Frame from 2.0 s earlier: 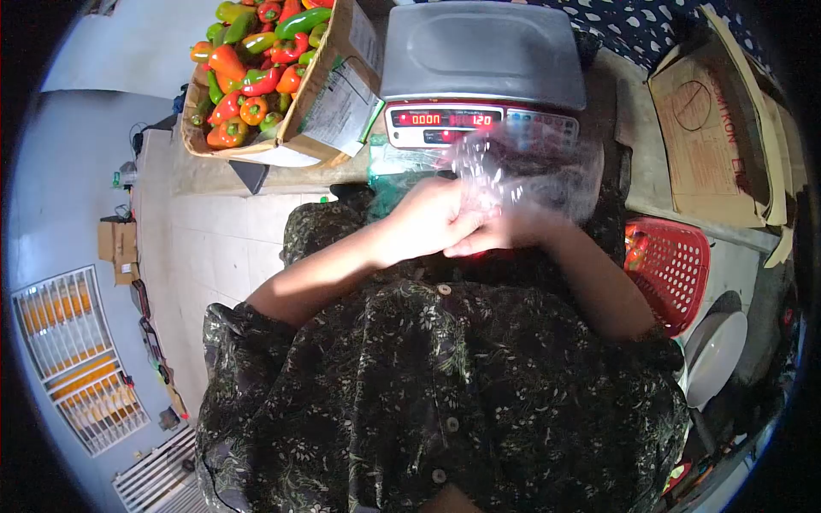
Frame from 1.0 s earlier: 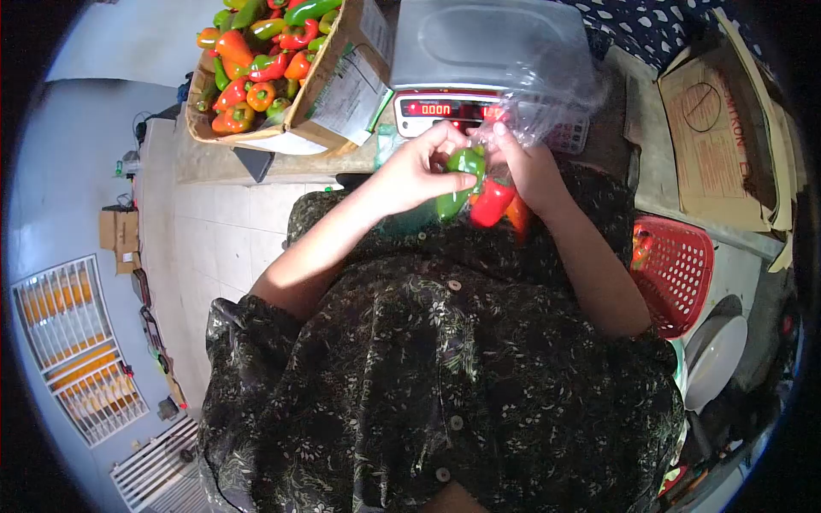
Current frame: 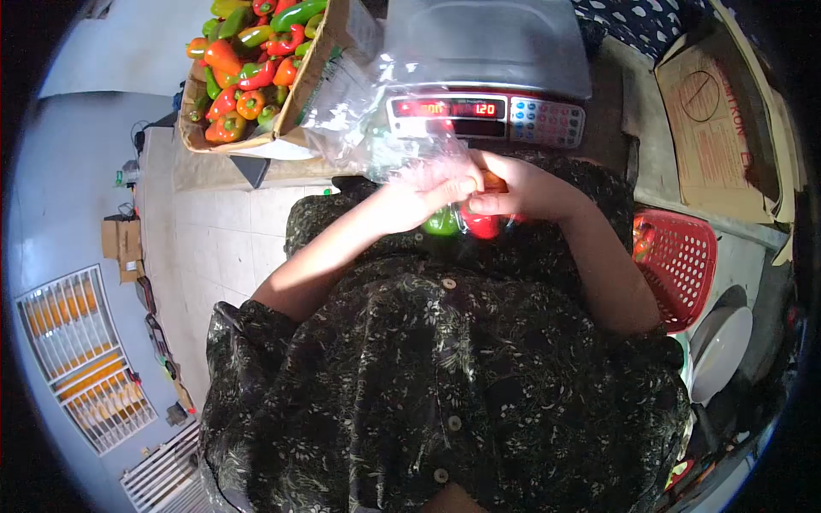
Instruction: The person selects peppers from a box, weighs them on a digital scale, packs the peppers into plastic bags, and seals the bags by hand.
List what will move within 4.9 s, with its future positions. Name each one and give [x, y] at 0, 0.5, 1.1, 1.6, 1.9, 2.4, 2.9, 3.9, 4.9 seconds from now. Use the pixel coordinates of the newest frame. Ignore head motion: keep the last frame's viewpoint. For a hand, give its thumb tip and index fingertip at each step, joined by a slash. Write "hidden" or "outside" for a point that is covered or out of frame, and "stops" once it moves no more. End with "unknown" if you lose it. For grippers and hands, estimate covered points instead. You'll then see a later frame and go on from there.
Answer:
clear plastic bag of peppers: [470, 215] [469, 247] [441, 234] [479, 191] [480, 192] [481, 218] [460, 248] [462, 157] [460, 170]
left hand: [472, 191]/[477, 194] [460, 206]/[468, 191] [494, 150]/[502, 123] [475, 222]/[463, 144] [478, 212]/[457, 167] [488, 193]/[489, 193] [465, 214]/[469, 200] [448, 184]/[461, 162] [438, 191]/[461, 152]
right hand: [465, 202]/[446, 164] [434, 240]/[413, 227] [424, 200]/[408, 195] [473, 129]/[471, 143] [465, 132]/[454, 143] [451, 163]/[431, 133] [444, 245]/[424, 233] [487, 127]/[488, 126] [484, 129]/[484, 132]

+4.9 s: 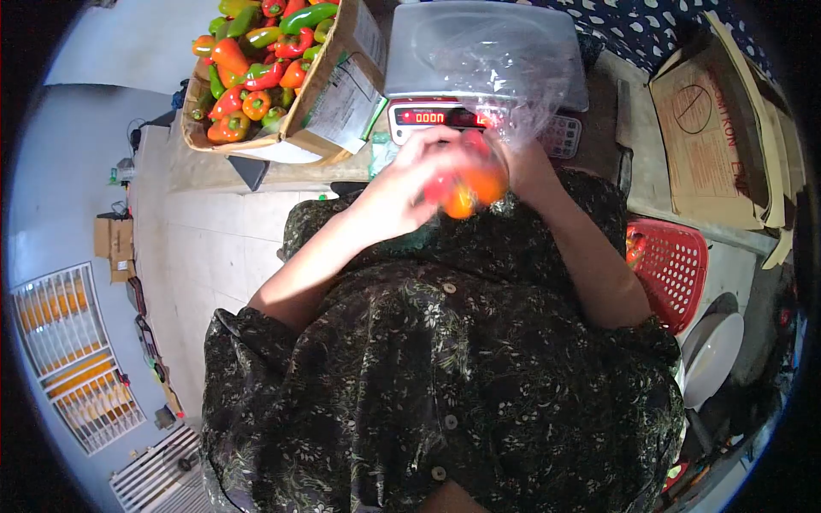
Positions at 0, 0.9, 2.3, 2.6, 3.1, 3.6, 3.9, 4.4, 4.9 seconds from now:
clear plastic bag of peppers: [464, 177] [464, 140] [460, 245] [455, 252] [455, 258] [451, 259] [441, 251] [367, 152] [411, 277]
left hand: [444, 197]/[468, 160] [397, 155]/[418, 136] [390, 133]/[401, 149] [269, 94]/[280, 107] [419, 234]/[413, 220] [400, 218]/[397, 211] [412, 214]/[413, 203] [402, 190]/[423, 205] [404, 196]/[410, 186]
right hand: [488, 139]/[486, 142] [501, 120]/[498, 128] [433, 220]/[437, 233] [433, 216]/[438, 234] [425, 229]/[428, 237] [427, 241]/[420, 251] [436, 220]/[416, 220] [415, 188]/[391, 149] [526, 124]/[453, 217]

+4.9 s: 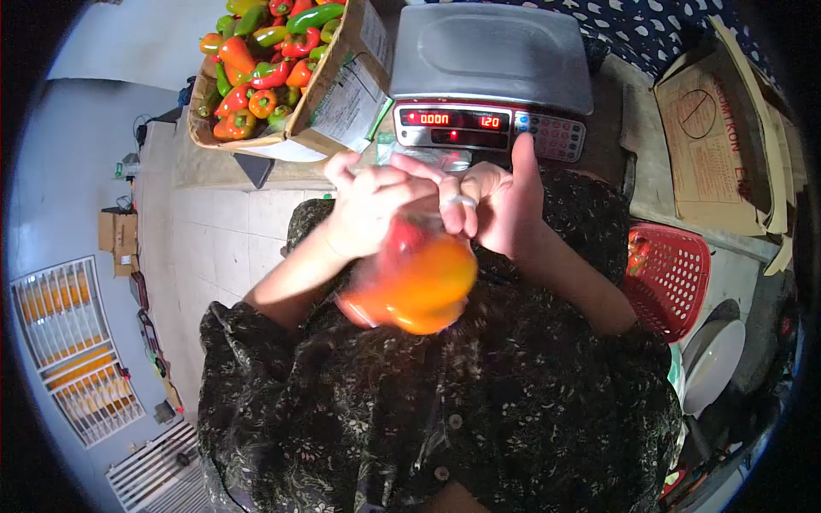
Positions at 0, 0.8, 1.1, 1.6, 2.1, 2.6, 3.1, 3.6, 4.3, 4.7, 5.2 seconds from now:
clear plastic bag of peppers: [413, 276] [449, 271] [415, 153] [478, 256] [439, 144] [454, 154] [451, 167] stops
left hand: [407, 196]/[414, 187] [421, 194]/[423, 177] [401, 152]/[400, 169] [399, 174]/[401, 178] [404, 159]/[409, 143] [428, 176]/[429, 163] [433, 196]/[429, 183] [433, 197]/[430, 175] [430, 195]/[429, 185] [425, 186]/[421, 173] [424, 189]/[415, 180]
right hand: [529, 127]/[455, 217] [547, 138]/[496, 225] [439, 159]/[416, 136] [514, 142]/[460, 189] [426, 208]/[432, 157] [433, 219]/[438, 183] [445, 237]/[438, 200] [434, 246]/[436, 184] [429, 240]/[435, 194] [433, 230]/[435, 194] [439, 211]/[431, 195]

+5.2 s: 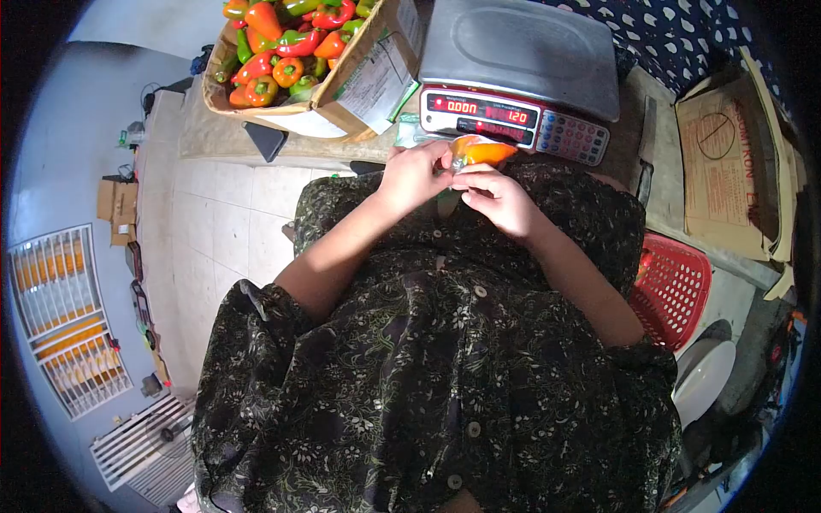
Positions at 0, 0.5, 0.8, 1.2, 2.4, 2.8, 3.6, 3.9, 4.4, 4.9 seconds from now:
clear plastic bag of peppers: [480, 154] [482, 150] [489, 152] [470, 141] [476, 143] [481, 148] [491, 176] [505, 149] [487, 147] [455, 171]
left hand: [448, 175]/[440, 165] [467, 183]/[458, 172] [468, 179]/[464, 167] [471, 180]/[475, 168] [466, 177]/[473, 171] [471, 184]/[468, 181] [489, 189]/[495, 179] [474, 175]/[485, 169] [466, 178]/[475, 171] [454, 148]/[458, 147]
right hand: [463, 200]/[455, 183] [471, 197]/[468, 181] [474, 199]/[479, 187] [487, 185]/[489, 155] [476, 196]/[482, 190] [476, 208]/[482, 209] [503, 165]/[497, 175] [496, 184]/[491, 194] [480, 204]/[490, 211] [617, 138]/[632, 119]

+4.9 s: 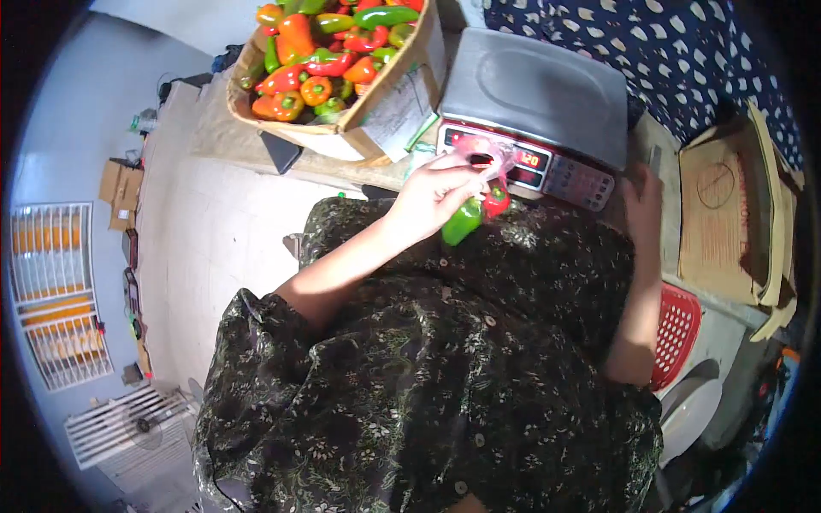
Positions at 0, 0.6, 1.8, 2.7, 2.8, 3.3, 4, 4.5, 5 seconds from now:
clear plastic bag of peppers: [475, 209] [428, 84] [469, 65] [472, 65] [473, 71] [478, 93] [478, 93] [485, 92] [649, 174]
black-handled kitchen knife: [654, 164] [657, 191] [411, 144] [419, 128] [420, 133] [630, 144] [665, 199] [653, 207] [653, 207]
left hand: [479, 189]/[483, 188] [402, 49]/[391, 51] [426, 33]/[423, 39] [432, 32]/[426, 39] [433, 32]/[426, 38] [415, 25]/[418, 25] [410, 26]/[411, 27] [425, 28]/[432, 25] [423, 30]/[428, 25]
right hand: [624, 187]/[640, 169] [652, 208]/[653, 202] [408, 156]/[456, 89] [421, 130]/[459, 64] [422, 135]/[461, 68] [630, 154]/[643, 134] [661, 192]/[676, 185] [468, 85]/[505, 63] [662, 180]/[656, 161]

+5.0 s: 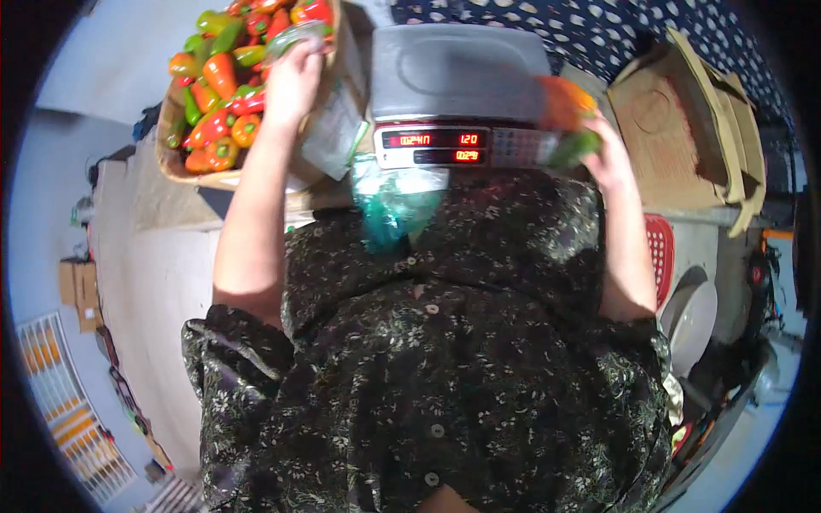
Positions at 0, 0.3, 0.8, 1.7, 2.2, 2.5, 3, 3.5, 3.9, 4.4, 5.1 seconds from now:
clear plastic bag of peppers: [567, 121] [613, 245] [596, 245] hidden hidden hidden hidden hidden hidden hidden hidden
small scrap of clear plastic: [298, 38] [283, 50] [284, 48] [443, 245] hidden hidden hidden hidden hidden hidden hidden
green pack of plastic bags: [398, 200] [398, 200] [398, 200] [398, 200] [398, 200] [398, 200] [398, 200] [381, 189] [382, 189] [383, 195] [388, 194]
left hand: [317, 52]/[321, 46] [300, 62]/[308, 57] [301, 63]/[308, 58] [430, 256]/[432, 241] [410, 241]/[414, 228] [384, 235]/[387, 221] [378, 225]/[378, 218] [352, 221]/[357, 214] [375, 214]/[362, 209] [377, 214]/[386, 210] [404, 206]/[408, 194]
right hand: [581, 122]/[571, 106] [630, 241]/[622, 238] [567, 254]/[565, 254] [475, 228]/[465, 210] [663, 166]/[673, 155] [590, 244]/[580, 241] [577, 237]/[570, 236] [579, 239]/[572, 237] [580, 242]/[573, 240] [588, 251]/[580, 249] [590, 253]/[582, 253]

